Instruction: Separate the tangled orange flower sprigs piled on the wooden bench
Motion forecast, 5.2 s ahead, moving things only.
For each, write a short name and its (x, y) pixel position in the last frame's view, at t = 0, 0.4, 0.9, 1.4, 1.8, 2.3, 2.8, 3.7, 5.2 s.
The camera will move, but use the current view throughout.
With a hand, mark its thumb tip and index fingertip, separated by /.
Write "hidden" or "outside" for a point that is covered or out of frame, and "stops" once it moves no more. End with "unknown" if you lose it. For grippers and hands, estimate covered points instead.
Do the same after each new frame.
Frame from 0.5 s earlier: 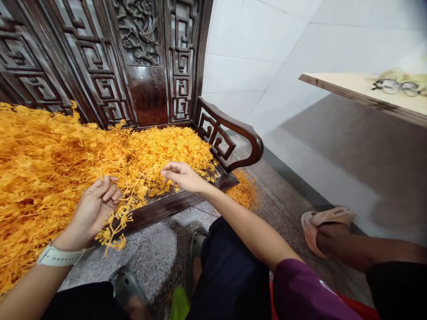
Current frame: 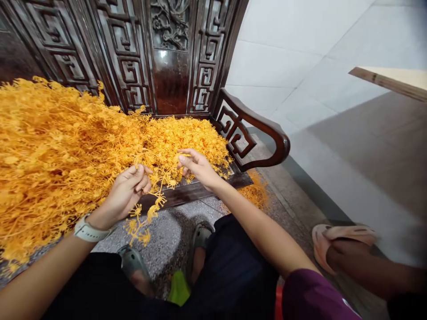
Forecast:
orange flower sprig: (148, 212) (150, 189) (132, 206) (124, 215) (131, 215) (156, 191) (158, 198) (175, 233) (158, 212)
small orange flower head: hidden hidden hidden hidden hidden hidden hidden (256, 122) (191, 72)
left hand: (146, 166)/(150, 172) (139, 165)/(143, 172) (126, 169)/(129, 176) (128, 165)/(129, 172) (133, 170)/(135, 177) (162, 196)/(156, 184) (165, 191)/(163, 198) (178, 217)/(172, 227) (170, 188)/(164, 191)
right hand: (176, 159)/(177, 156) (191, 151)/(197, 153) (210, 141)/(214, 147) (198, 156)/(186, 166) (172, 177)/(176, 182) (171, 174)/(173, 177) (183, 160)/(185, 165) (240, 115)/(240, 129) (204, 145)/(202, 136)

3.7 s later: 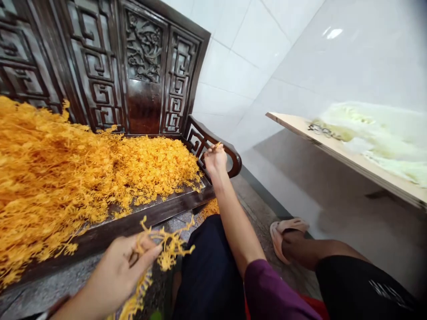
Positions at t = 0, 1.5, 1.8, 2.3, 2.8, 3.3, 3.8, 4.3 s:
orange flower sprig: (155, 253) (136, 234) (122, 231) (114, 230) (131, 215) (140, 251) (134, 220) (157, 204)
small orange flower head: (218, 147) (169, 108) hidden hidden hidden hidden hidden hidden
left hand: (158, 235)/(151, 248) (148, 207)/(142, 211) (141, 205)/(137, 209) (138, 199)/(132, 208) (144, 207)/(146, 202) (148, 231)/(160, 223) (123, 218)/(143, 208) (144, 203)/(154, 200)
right hand: (206, 141)/(208, 151) (180, 165)/(177, 156) (170, 175)/(162, 178) (158, 193)/(160, 188) (162, 174)/(165, 174) (189, 151)/(192, 152) (188, 170)/(184, 175) (160, 171)/(160, 172)

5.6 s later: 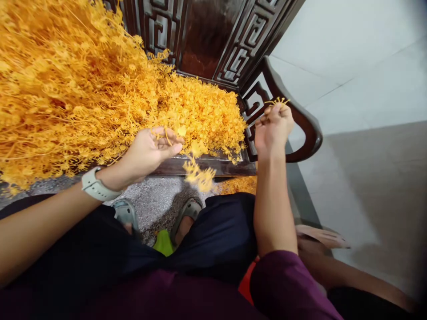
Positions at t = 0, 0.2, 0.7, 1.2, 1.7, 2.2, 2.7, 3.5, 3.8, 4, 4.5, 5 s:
orange flower sprig: (190, 162) (179, 168) (172, 173) (146, 176) (156, 164) (186, 166) (187, 155) (138, 132) (162, 147) (175, 161) (184, 165) (170, 175)
small orange flower head: (279, 103) (245, 166) (192, 49) hidden hidden hidden hidden hidden hidden hidden hidden hidden
left hand: (187, 148)/(178, 142) (178, 155)/(172, 149) (172, 147)/(166, 152) (175, 147)/(169, 161) (166, 124)/(160, 138) (180, 130)/(178, 142) (172, 119)/(167, 128) (145, 87)/(143, 98) (163, 105)/(158, 114) (179, 123)/(172, 136) (184, 131)/(171, 139) (181, 134)/(168, 142)
right hand: (266, 103)/(269, 111) (251, 169)/(251, 164) (199, 128)/(200, 129) (177, 151)/(185, 161) (234, 132)/(219, 150) (205, 144)/(204, 145) (211, 152)/(212, 159) (220, 146)/(223, 152) (205, 151)/(202, 148) (197, 151)/(197, 149) (191, 153)/(189, 161) (184, 176)/(178, 183)

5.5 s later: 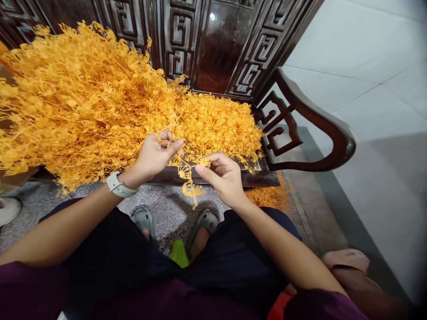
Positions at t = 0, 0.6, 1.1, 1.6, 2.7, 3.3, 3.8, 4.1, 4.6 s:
orange flower sprig: (188, 176) (171, 164) (172, 167) (183, 156) (168, 144) (156, 145) (187, 144) (186, 143) (176, 171)
left hand: (188, 143)/(178, 147) (176, 129)/(168, 134) (190, 135)/(181, 137) (188, 128)/(177, 134) (164, 111)/(152, 118) (163, 110)/(157, 114) (177, 123)/(180, 128) (170, 121)/(173, 128) (177, 133)/(168, 134)
right hand: (197, 167)/(204, 165) (179, 260)/(193, 259) (227, 127)/(225, 133) (188, 166)/(191, 171) (189, 175)/(188, 179) (217, 143)/(209, 143) (194, 164)/(196, 160) (213, 152)/(206, 161) (178, 213)/(191, 210)

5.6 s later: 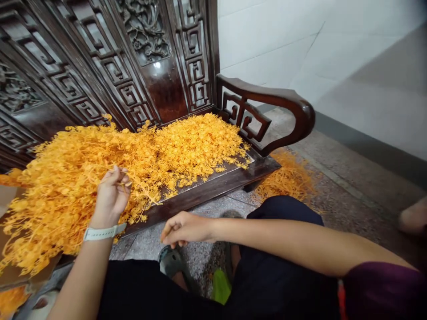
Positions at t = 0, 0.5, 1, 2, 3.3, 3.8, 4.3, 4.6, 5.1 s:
orange flower sprig: (140, 191) (155, 195) (124, 189) (149, 202) hidden hidden hidden hidden hidden
left hand: (121, 168)/(119, 173) (140, 175)/(138, 180) (110, 169)/(107, 177) (132, 176)/(131, 179) unknown
right hand: (157, 249)/(162, 242) (161, 205)/(171, 208) outside (169, 243)/(169, 243) unknown

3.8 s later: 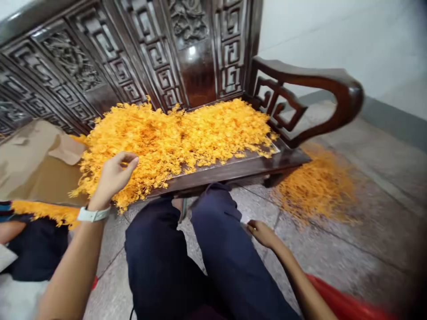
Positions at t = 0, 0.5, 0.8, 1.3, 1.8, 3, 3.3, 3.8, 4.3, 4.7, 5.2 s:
orange flower sprig: hidden hidden hidden hidden (129, 82) (165, 16) (207, 7) (209, 127) (168, 172) (172, 193) (165, 186)
left hand: (140, 160)/(139, 159) (145, 97)/(140, 104) (156, 100)/(147, 103) unknown
right hand: (242, 214)/(247, 222) (188, 181)/(188, 189) (178, 207)/(183, 208) (196, 202)/(195, 204) (191, 204)/(190, 207) (188, 123)/(194, 113) (212, 66)/(215, 66) (228, 88)/(233, 85) (225, 116)/(228, 119) (279, 79)/(277, 90) (222, 117)/(232, 111)

